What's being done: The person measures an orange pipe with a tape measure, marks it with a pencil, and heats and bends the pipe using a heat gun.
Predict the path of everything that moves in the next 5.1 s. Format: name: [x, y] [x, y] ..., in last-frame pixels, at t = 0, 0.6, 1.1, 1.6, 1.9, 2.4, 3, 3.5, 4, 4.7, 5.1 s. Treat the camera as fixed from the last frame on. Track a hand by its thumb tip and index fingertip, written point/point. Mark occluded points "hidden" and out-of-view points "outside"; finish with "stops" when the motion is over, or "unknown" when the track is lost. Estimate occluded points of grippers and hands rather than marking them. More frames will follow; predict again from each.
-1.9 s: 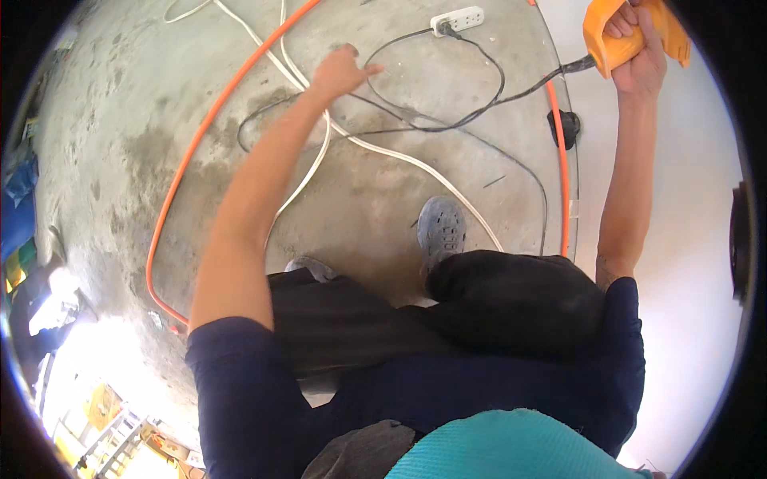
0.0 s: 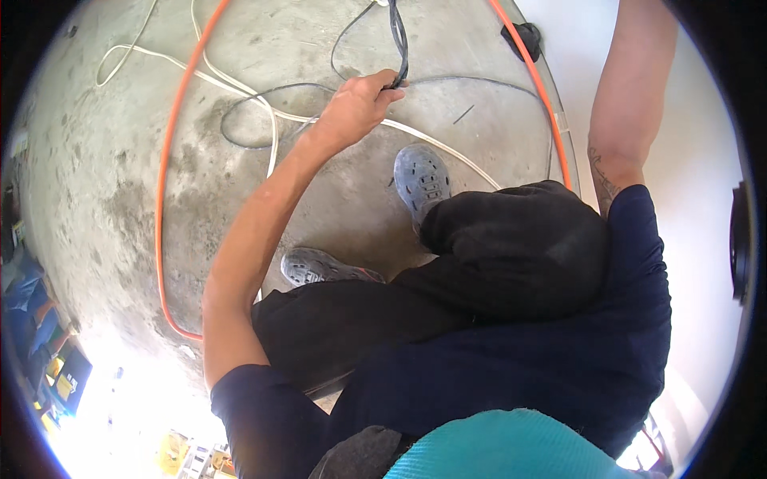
long bent orange pipe: [175, 108] [175, 108] [175, 108] [175, 108] [175, 108] [175, 108] [175, 108] [168, 129] [177, 135] [120, 224] [128, 204]
black power cord: [398, 74] [479, 81] [460, 93] stops
left hand: [406, 91]/[400, 78] [455, 105]/[466, 96] [345, 147]/[343, 121] [342, 74]/[330, 86] [369, 43]/[367, 45] [393, 49]/[391, 55] [371, 50]/[364, 63] [189, 126]/[174, 120] [193, 130]/[185, 121] [153, 133]/[145, 140] [158, 151]/[155, 165]

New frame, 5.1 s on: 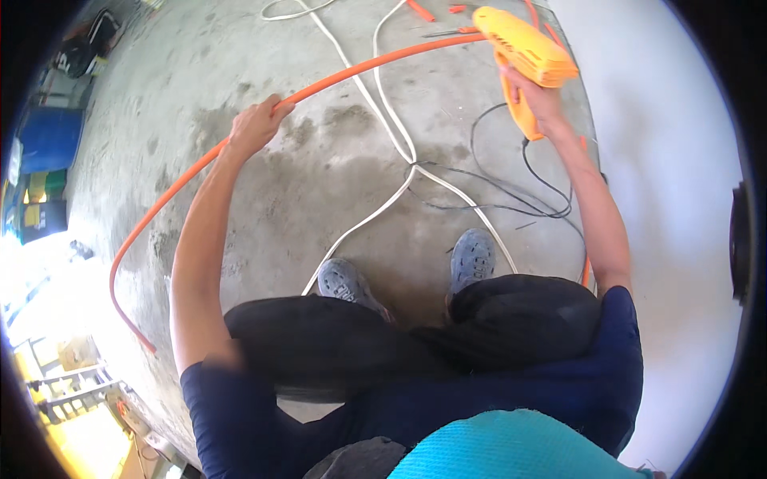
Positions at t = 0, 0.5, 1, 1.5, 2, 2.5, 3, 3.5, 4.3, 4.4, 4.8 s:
yellow heat gun: [523, 57] [493, 76] [516, 70] [544, 69] [492, 75] [497, 68] [549, 69] [495, 84] [533, 71] [533, 72] [495, 78]
long bent orange pipe: [271, 113] [276, 113] [241, 146] [306, 99] [311, 94] [279, 102] [259, 149] [300, 104] [325, 99] [326, 97] [318, 92]
left hand: [294, 103]/[279, 111] [304, 99]/[298, 105] [333, 88]/[322, 89] [317, 91]/[298, 103] [312, 92]/[297, 104] [312, 99]/[303, 99] [332, 94]/[321, 101] [317, 95]/[307, 95] [320, 93]/[304, 100] [320, 90]/[304, 98] [316, 88]/[301, 93]
right hand: [504, 63]/[508, 64] [486, 95]/[488, 93] [511, 95]/[504, 88] [526, 76]/[529, 73] [483, 91]/[485, 74] [495, 93]/[491, 87] [536, 83]/[540, 87] [488, 105]/[487, 100] [518, 82]/[520, 82] [519, 84]/[521, 85] [487, 96]/[486, 90]

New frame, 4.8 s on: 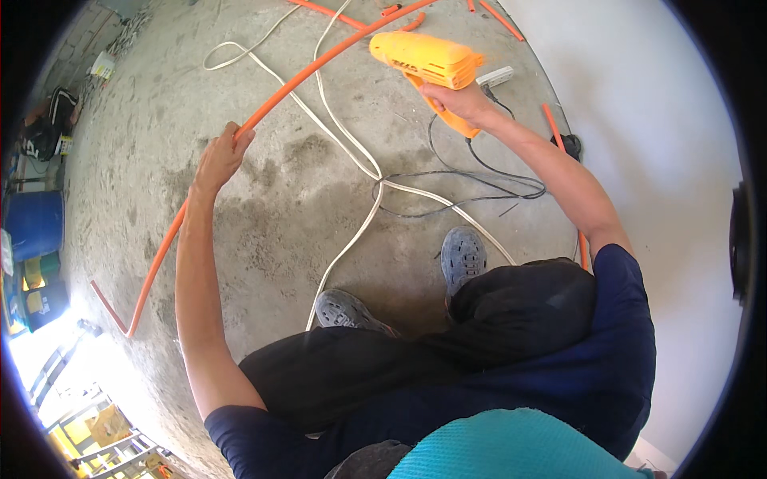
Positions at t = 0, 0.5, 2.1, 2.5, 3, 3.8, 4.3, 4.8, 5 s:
yellow heat gun: [428, 65] [433, 63] [447, 42] [461, 40] [417, 57] [471, 26] [436, 40] [433, 37] [459, 30]
long bent orange pipe: [236, 137] [232, 138] [203, 136] [200, 132] [198, 120] [203, 129] [217, 119] [221, 120] [221, 130]
left hand: [252, 129]/[240, 137] [246, 129]/[234, 134] [223, 128]/[204, 127] [218, 122]/[201, 123] [216, 112]/[202, 112] [222, 115]/[206, 121] [230, 110]/[217, 118] [230, 111]/[220, 125] [238, 115]/[224, 124]
right hand: [424, 86]/[423, 80] [427, 82]/[429, 78] [436, 62]/[442, 68] [448, 56]/[453, 62] [411, 82]/[410, 68] [450, 39]/[456, 46] [426, 60]/[433, 65] [426, 59]/[433, 63] [444, 49]/[450, 53]

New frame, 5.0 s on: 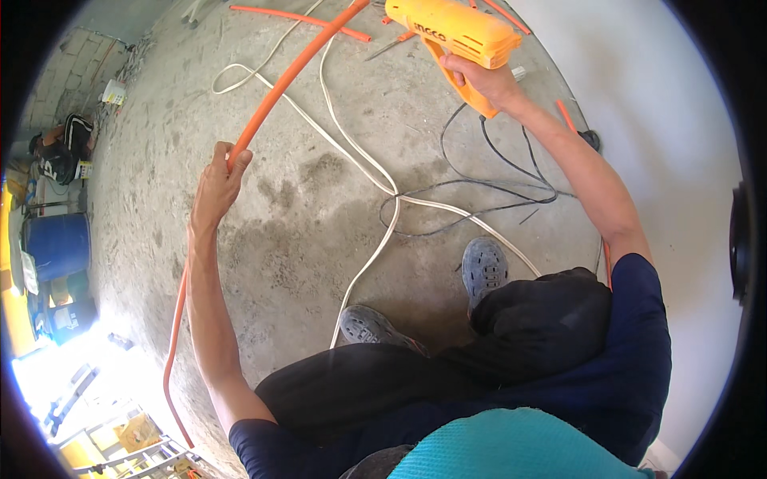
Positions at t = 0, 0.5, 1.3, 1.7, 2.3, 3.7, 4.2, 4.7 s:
yellow heat gun: [455, 36] [450, 46] [453, 49] [482, 31] [439, 63] [455, 50] [416, 80] [450, 47]
long bent orange pipe: [231, 162] [237, 157] [242, 159] [239, 164] [246, 157] [242, 158] [233, 158] [225, 163]
left hand: [246, 146]/[234, 154] [248, 148]/[240, 158] [250, 153]/[242, 163] [253, 156]/[243, 163] [260, 145]/[250, 152] [254, 150]/[245, 160] [245, 148]/[238, 155] [238, 154]/[229, 158]
right hand: [442, 57]/[450, 62] [442, 67]/[448, 70] [445, 70]/[451, 74] [471, 50]/[476, 55] [435, 89]/[441, 91] [447, 74]/[454, 77] [415, 105]/[425, 109] [443, 68]/[448, 70]

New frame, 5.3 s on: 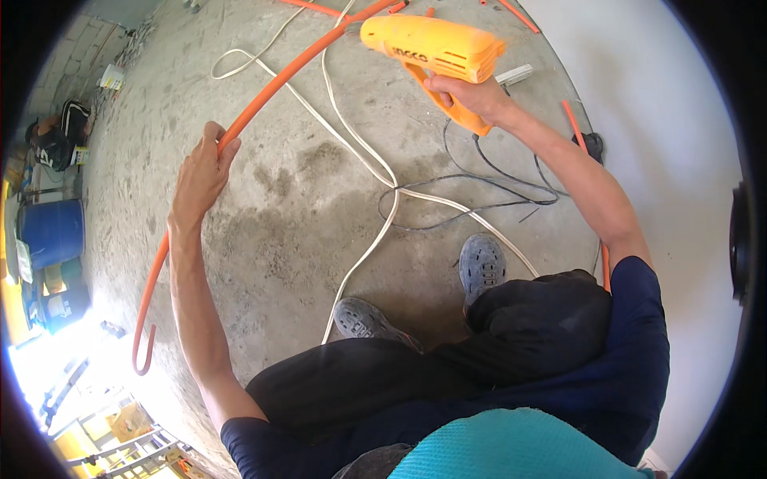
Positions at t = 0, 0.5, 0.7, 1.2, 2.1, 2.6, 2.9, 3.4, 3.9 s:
yellow heat gun: [434, 53] [456, 55] [445, 47] [442, 42] [386, 41] [406, 8] [355, 33] [357, 57] outside
long bent orange pipe: [221, 146] [224, 140] [209, 161] [193, 208] [182, 214] [184, 215] [168, 228] [210, 234] [210, 239]
left hand: [236, 137]/[221, 137] [239, 132]/[226, 132] [232, 147]/[222, 145] [219, 173]/[203, 175] [192, 198]/[183, 215] [192, 203]/[189, 215] [180, 210]/[183, 207] [225, 199]/[210, 204] [220, 205]/[211, 207]
right hand: [429, 79]/[437, 83] [448, 78]/[455, 83] [452, 68]/[452, 68] [437, 61]/[440, 60] [377, 69]/[380, 63] [389, 31]/[398, 32] [364, 57]/[362, 47] [365, 85]/[382, 90] [393, 21]/[401, 29]

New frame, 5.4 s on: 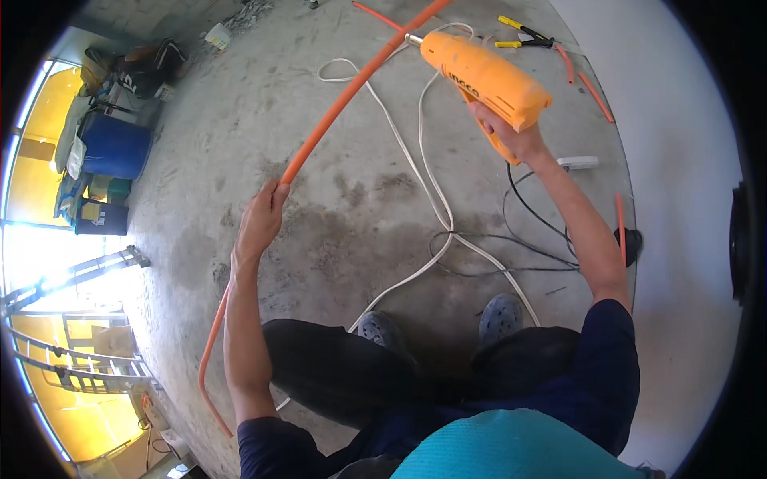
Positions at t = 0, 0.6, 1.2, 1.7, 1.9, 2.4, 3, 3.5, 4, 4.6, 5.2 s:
yellow heat gun: [484, 84] [485, 90] [474, 112] [513, 82] [520, 80] [478, 111] [487, 100] [503, 89] [467, 123] [499, 93] [485, 108]
left hand: [286, 182]/[282, 190] [284, 177]/[282, 190] [297, 174]/[289, 186] stops
right hand: [473, 104]/[480, 106] [474, 113]/[480, 110] [467, 140]/[467, 120] [501, 99]/[506, 105] [503, 96]/[509, 102] [468, 137]/[469, 121] [477, 122]/[480, 112] [490, 108]/[494, 108] [461, 148]/[464, 135] [488, 111]/[494, 113] [478, 130]/[480, 121]

